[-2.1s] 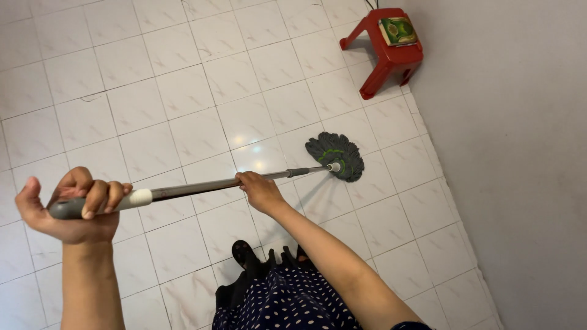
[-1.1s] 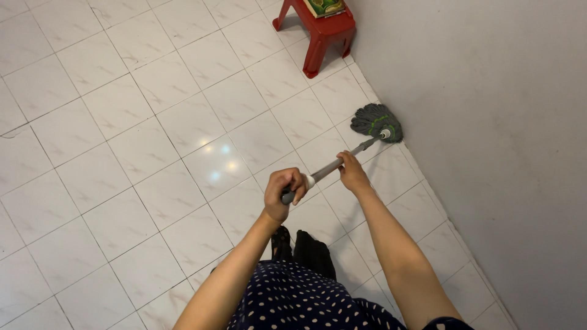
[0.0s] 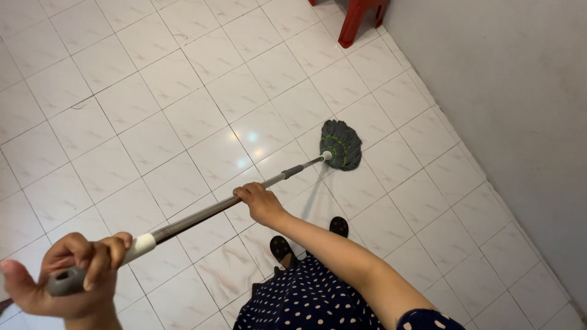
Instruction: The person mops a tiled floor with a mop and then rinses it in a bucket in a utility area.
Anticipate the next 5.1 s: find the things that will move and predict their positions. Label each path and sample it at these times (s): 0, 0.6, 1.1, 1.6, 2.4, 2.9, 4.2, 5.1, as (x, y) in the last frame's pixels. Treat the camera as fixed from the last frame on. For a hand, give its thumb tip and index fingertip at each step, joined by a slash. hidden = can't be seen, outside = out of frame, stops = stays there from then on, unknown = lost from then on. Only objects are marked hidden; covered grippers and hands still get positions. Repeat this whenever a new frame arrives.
spin mop with metal handle and gray head: (238, 198) (334, 139) (448, 123) (433, 138) (331, 167) (421, 141) (386, 170) (274, 159)
left hand: (7, 268)/(79, 278) (222, 133)/(246, 154) (444, 132)/(436, 144) (418, 153)/(410, 169) (181, 138)/(215, 174) (370, 119)/(374, 139) (346, 167)/(340, 183) (167, 120)/(183, 148)
right hand: (244, 199)/(235, 193) (327, 148)/(319, 140) (426, 139)/(427, 124) (408, 153)/(409, 140) (317, 172)/(318, 163) (397, 149)/(398, 142) (373, 178)/(371, 174) (283, 167)/(287, 170)

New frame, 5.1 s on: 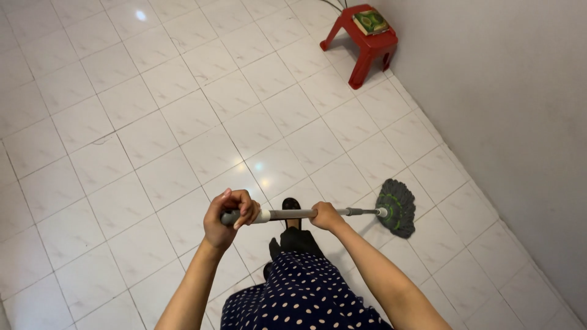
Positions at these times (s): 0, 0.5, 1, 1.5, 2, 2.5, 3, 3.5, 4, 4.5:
spin mop with metal handle and gray head: (310, 214) (336, 133) (287, 70) (174, 4) (168, 9) (268, 86) (322, 148) (277, 126) (188, 76) (113, 47)
left hand: (227, 189)/(238, 214) (291, 42)/(294, 74) outside/(226, 8) outside outside (175, 6)/(188, 28) (279, 57)/(275, 82) (189, 38)/(196, 69) outside/(56, 30) outside
right hand: (311, 215)/(315, 218) (331, 153)/(333, 155) (295, 102)/(298, 104) (201, 48)/(204, 48) (185, 44)/(190, 45) (275, 108)/(279, 111) (325, 170)/(333, 173) (289, 148)/(292, 149) (219, 105)/(218, 103) (148, 78)/(150, 75)

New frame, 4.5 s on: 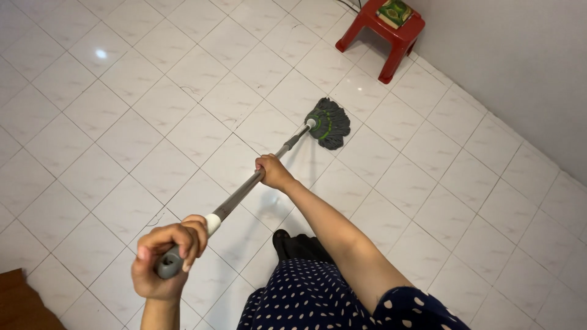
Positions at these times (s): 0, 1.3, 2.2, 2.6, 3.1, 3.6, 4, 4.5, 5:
spin mop with metal handle and gray head: (260, 174) (443, 290) (288, 272) (208, 271) (222, 239) (296, 161) (321, 133) (223, 66) (68, 39)
left hand: (141, 247)/(181, 258) (415, 262)/(419, 283) (160, 300)/(185, 329) outside outside/(67, 272) (196, 146)/(216, 153) (206, 158)/(220, 163) (191, 132)/(200, 134) (129, 132)/(130, 127)
right hand: (257, 173)/(260, 170) (423, 273)/(428, 272) (299, 246)/(301, 247) (235, 240)/(237, 240) (241, 224)/(240, 216) (295, 166)/(296, 159) (313, 141)/(320, 143) (230, 95)/(240, 90) (64, 62)/(77, 55)

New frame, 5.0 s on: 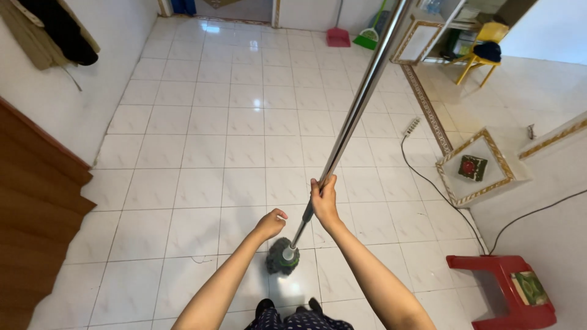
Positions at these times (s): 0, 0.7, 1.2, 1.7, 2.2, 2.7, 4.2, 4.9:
spin mop with metal handle and gray head: (328, 171) (328, 71) (327, 32) (279, 9) outside outside outside outside
left hand: (284, 223)/(286, 219) (301, 140)/(294, 145) (298, 92)/(296, 96) (268, 56)/(266, 61) (261, 46)/(260, 52) (265, 23)/(263, 29) outside outside
right hand: (313, 179)/(323, 181) (318, 72)/(317, 73) (322, 23)/(320, 23) (295, 20)/(290, 25) outside outside outside outside

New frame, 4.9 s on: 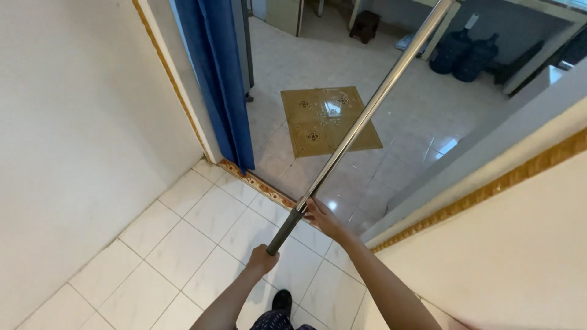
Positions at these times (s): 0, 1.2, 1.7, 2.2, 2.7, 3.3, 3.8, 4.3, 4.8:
spin mop with metal handle and gray head: (322, 176) (304, 73) (275, 34) (270, 22) (274, 6) outside outside outside outside
left hand: (278, 252)/(270, 256) (292, 141)/(288, 145) (274, 103)/(267, 109) (269, 84)/(265, 89) (279, 62)/(276, 68) (266, 37)/(265, 44) (265, 14)/(262, 19) outside outside
right hand: (310, 199)/(298, 201) (306, 76)/(296, 88) (278, 35)/(270, 49) (273, 28)/(267, 41) (279, 11)/(275, 21) outside outside outside outside

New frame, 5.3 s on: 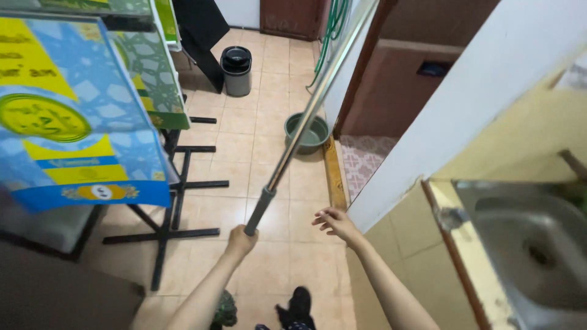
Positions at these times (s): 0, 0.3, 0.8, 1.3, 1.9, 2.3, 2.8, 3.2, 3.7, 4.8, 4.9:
spin mop with metal handle and gray head: (285, 159) (283, 122) (276, 90) (278, 51) (260, 10) outside outside outside outside outside outside
left hand: (257, 230)/(250, 236) (268, 185)/(264, 193) (272, 139)/(269, 146) (273, 88)/(270, 93) (263, 42)/(261, 48) (250, 22)/(248, 27) outside/(240, 3) outside (254, 13)/(252, 14) (271, 21)/(272, 18) (272, 18)/(272, 15)
right hand: (320, 212)/(316, 216) (333, 165)/(329, 170) (327, 131)/(324, 136) (307, 94)/(304, 99) (298, 57)/(296, 63) (275, 37)/(273, 42) (263, 11)/(262, 15) outside outside outside outside

